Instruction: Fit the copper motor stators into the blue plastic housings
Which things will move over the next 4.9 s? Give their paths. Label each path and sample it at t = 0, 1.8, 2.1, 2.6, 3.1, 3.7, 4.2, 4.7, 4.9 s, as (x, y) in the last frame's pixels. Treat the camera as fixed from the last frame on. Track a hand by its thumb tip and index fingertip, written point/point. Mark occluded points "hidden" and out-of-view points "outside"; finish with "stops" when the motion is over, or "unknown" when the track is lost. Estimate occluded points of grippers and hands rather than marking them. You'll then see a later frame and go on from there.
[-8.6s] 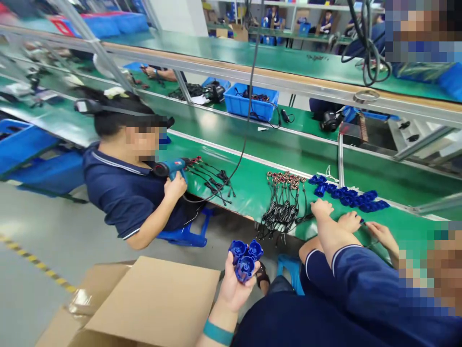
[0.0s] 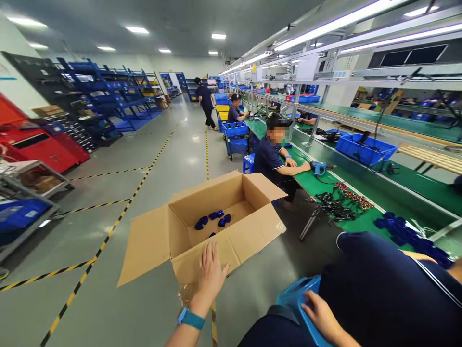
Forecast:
large cardboard box: (213, 229) (238, 195) stops
pair of blue plastic housings: hidden (293, 177) (301, 176) (311, 176) stops
bunch of blue plastic housings: hidden hidden (288, 178) (301, 168) stops
bunch of blue plastic housings: hidden hidden hidden hidden (238, 173) (203, 210) (235, 188) (267, 165) (295, 168)
pair of blue plastic housings: hidden hidden hidden hidden (251, 185) (220, 242) (221, 213) (315, 180) (319, 181)
right hand: (291, 290)/(291, 284) (289, 181)/(292, 182) (310, 179)/(312, 179) (310, 179)/(312, 178) (297, 167)/(299, 167) (224, 251)/(215, 242) (224, 215)/(220, 215) (313, 181)/(316, 180) (315, 182)/(320, 182)

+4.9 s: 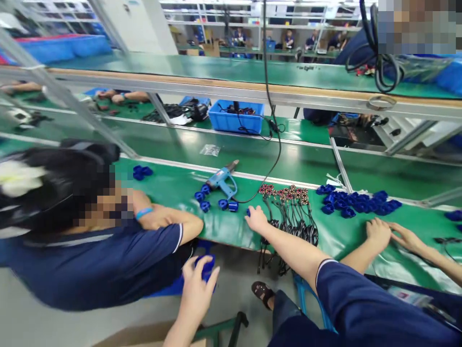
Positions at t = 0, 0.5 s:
bunch of blue plastic housings: (204, 268) (210, 212)
left hand: (208, 276)/(204, 266) (225, 224)/(213, 214)
right hand: (245, 218)/(247, 208) (283, 218)/(276, 232)

